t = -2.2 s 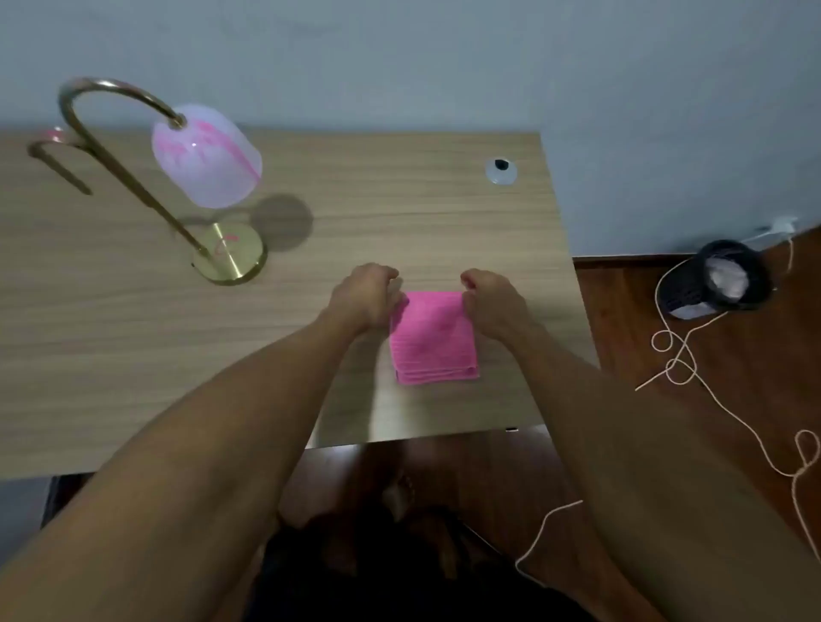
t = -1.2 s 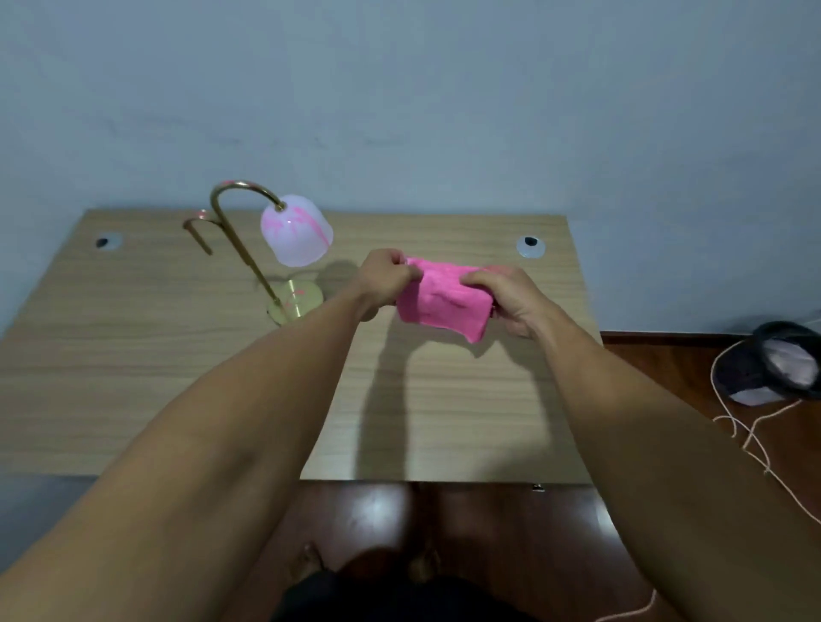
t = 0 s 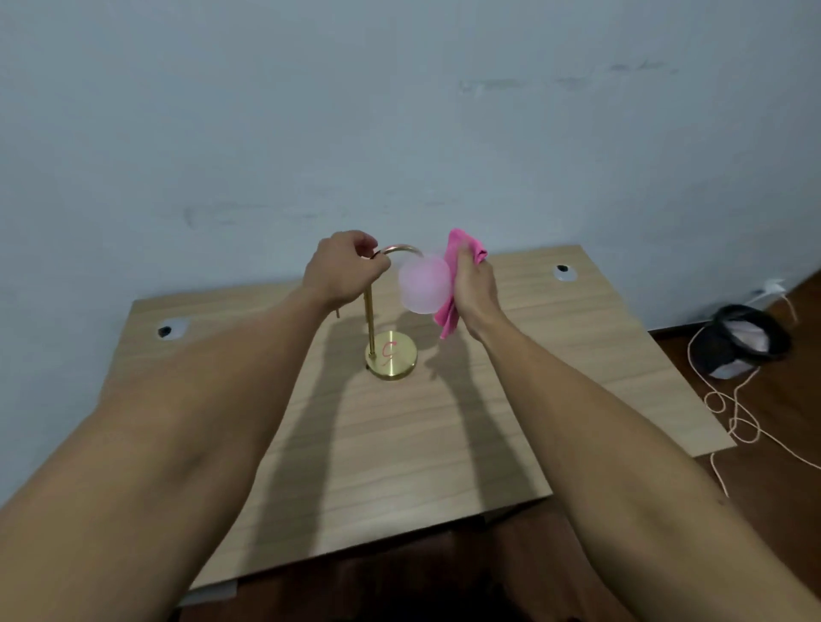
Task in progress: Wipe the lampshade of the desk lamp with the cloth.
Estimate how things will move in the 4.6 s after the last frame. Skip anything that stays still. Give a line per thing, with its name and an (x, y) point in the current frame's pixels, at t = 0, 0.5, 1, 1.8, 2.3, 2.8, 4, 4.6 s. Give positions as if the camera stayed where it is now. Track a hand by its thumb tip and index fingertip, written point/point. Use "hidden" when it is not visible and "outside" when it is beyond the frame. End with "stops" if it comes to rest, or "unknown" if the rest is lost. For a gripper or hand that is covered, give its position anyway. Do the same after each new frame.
pink cloth: (458, 272) (434, 270) (432, 269) (434, 278) (440, 280) (432, 282) stops
left hand: (384, 258)/(378, 251) (378, 265)/(367, 282) (375, 260)/(366, 278) (376, 262)/(368, 278) (374, 262)/(370, 276) stops
right hand: (460, 236)/(443, 264) (427, 274)/(430, 244) (428, 275)/(427, 249) (422, 299)/(431, 262) (429, 258)/(437, 242) (420, 305)/(436, 266) (435, 248)/(436, 246) (424, 288)/(433, 249)

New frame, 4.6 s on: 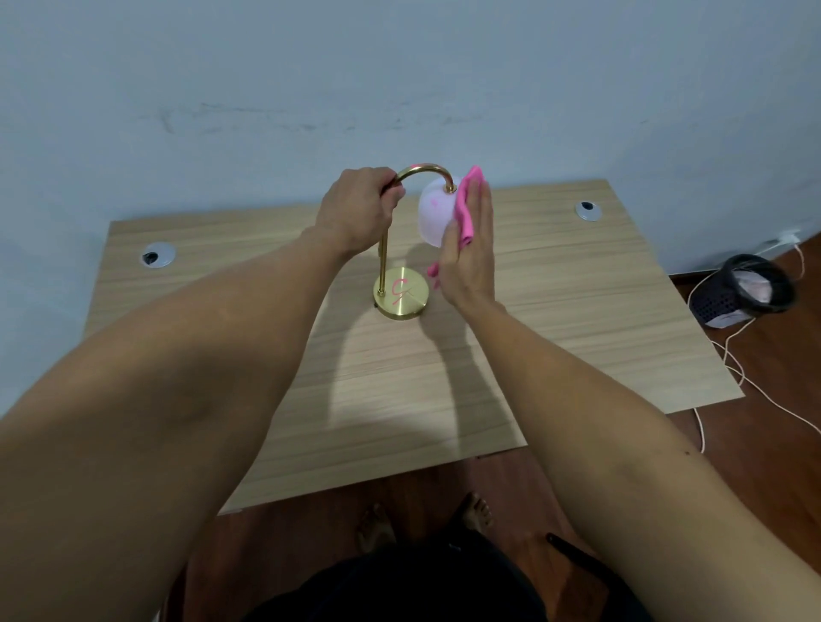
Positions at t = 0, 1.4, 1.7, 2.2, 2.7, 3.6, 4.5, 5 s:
pink cloth: (466, 215) (492, 252) (471, 209) (496, 226) (468, 275) (446, 208) (450, 225) (485, 273)
right hand: (452, 219)/(466, 172) (513, 236)/(487, 242) (460, 207)/(471, 151) (493, 211)/(483, 193) (462, 268)/(471, 242) (418, 237)/(425, 194) (412, 270)/(419, 215) (473, 285)/(469, 271)

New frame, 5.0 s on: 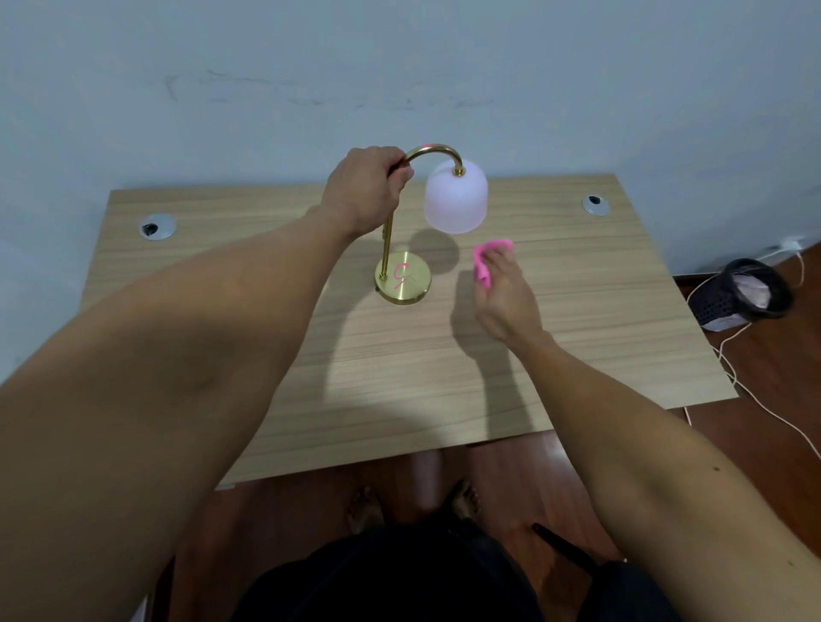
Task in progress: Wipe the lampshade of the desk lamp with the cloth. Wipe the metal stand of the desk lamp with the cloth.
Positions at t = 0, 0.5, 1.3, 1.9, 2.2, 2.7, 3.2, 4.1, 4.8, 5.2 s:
pink cloth: (490, 260) (481, 178) (504, 213) (455, 167) (462, 173) (451, 177) (450, 176) (415, 230) (398, 213) (398, 263)
left hand: (404, 168)/(404, 183) (405, 168)/(403, 182) (385, 217)/(348, 151) (357, 214)/(356, 228) (356, 213)/(356, 225) (354, 212)/(353, 225) (357, 215)/(354, 233) stops
right hand: (478, 272)/(474, 258) (465, 180)/(460, 143) (531, 191)/(509, 194) (414, 159)/(423, 122) (425, 152)/(426, 137) (404, 179)/(412, 133) (406, 197)/(409, 139) (408, 237)/(403, 206) (411, 173)/(392, 180) (401, 238)/(382, 238)

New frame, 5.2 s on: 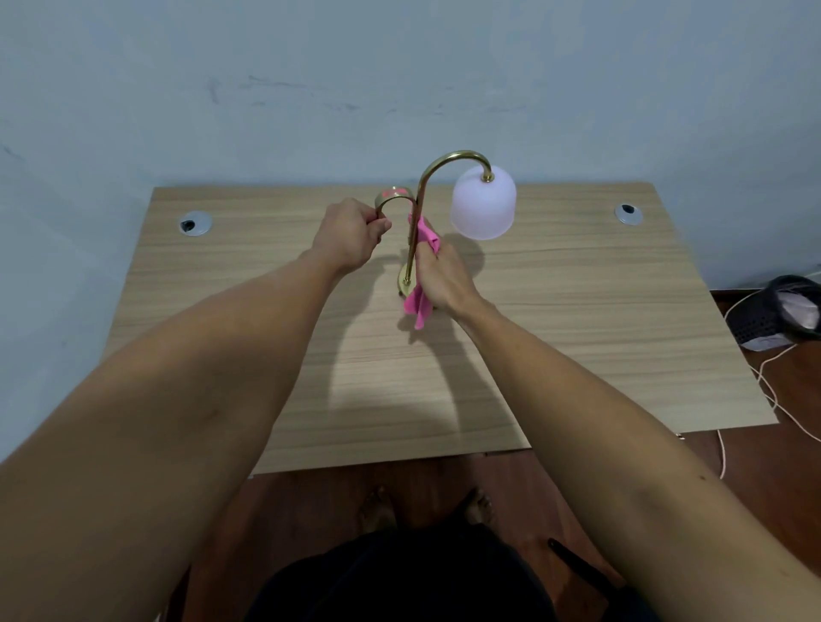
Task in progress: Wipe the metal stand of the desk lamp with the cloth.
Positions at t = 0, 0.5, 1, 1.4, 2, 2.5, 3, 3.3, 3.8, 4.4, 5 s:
pink cloth: (422, 267) (419, 229) (462, 237) (421, 208) (417, 217) (420, 220) (408, 236) (426, 255) (407, 209) (407, 207) (454, 310)
left hand: (384, 220)/(378, 239) (383, 220)/(378, 239) (384, 229)/(386, 231) (384, 233)/(386, 232) (375, 237)/(383, 245) (378, 237)/(385, 245) (382, 233)/(384, 235) (382, 233)/(385, 233) (377, 240)/(381, 245) (379, 237)/(381, 244) (382, 229)/(385, 233)
right hand: (426, 242)/(407, 242) (434, 210)/(422, 231) (493, 215)/(468, 236) (415, 217)/(407, 178) (396, 223)/(385, 214) (400, 223)/(390, 213) (426, 235)/(414, 207) (460, 223)/(448, 206) (403, 231)/(384, 213) (415, 239)/(394, 203) (464, 268)/(452, 284)

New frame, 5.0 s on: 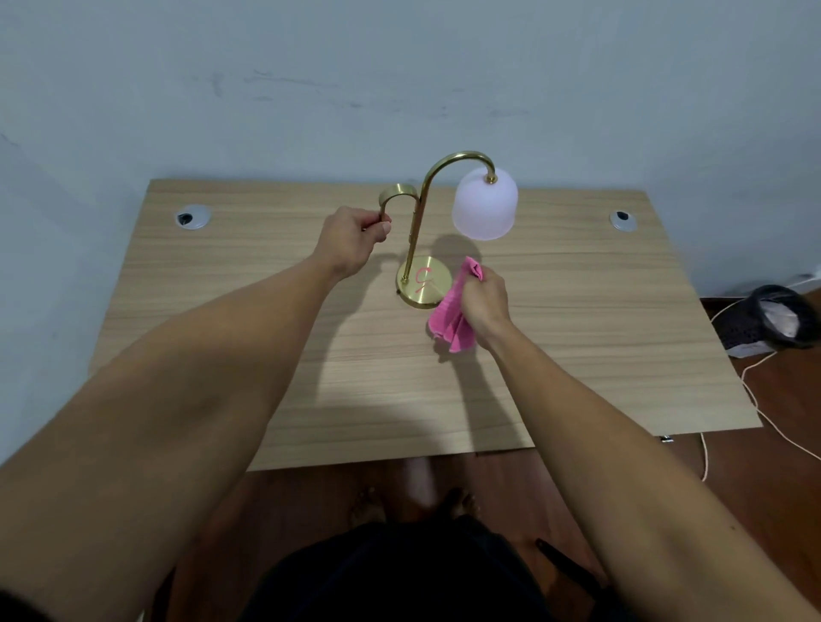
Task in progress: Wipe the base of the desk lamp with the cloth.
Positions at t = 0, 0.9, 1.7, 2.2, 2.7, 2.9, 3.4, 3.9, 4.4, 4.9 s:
pink cloth: (455, 309) (456, 256) (448, 271) (447, 272) (438, 295) (441, 294) (447, 291) (461, 283) (448, 289) (453, 286)
left hand: (387, 227)/(389, 231) (422, 232)/(409, 256) (422, 230)/(408, 248) stops
right hand: (467, 268)/(454, 283) (453, 253)/(449, 244) (423, 283)/(417, 258) (424, 286)/(427, 255) (404, 313)/(407, 281) (416, 319)/(411, 287) (415, 305)/(423, 273) (436, 298)/(433, 268) (419, 310)/(421, 276) (429, 304)/(422, 275)

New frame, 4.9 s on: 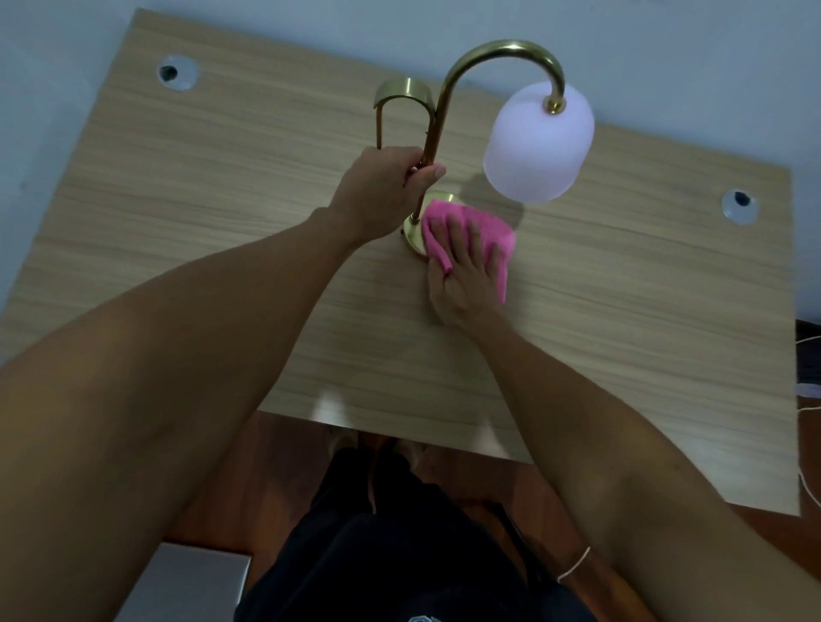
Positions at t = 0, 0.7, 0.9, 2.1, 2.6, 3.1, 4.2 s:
pink cloth: (471, 244) (477, 240) (448, 263) (458, 258) (478, 242) (476, 254) (485, 267)
right hand: (435, 259)/(437, 220) (432, 249)/(457, 213) (396, 269)/(429, 234) (413, 268)/(434, 228) (439, 257)/(445, 217) (438, 263)/(464, 222) (496, 244)/(472, 249)

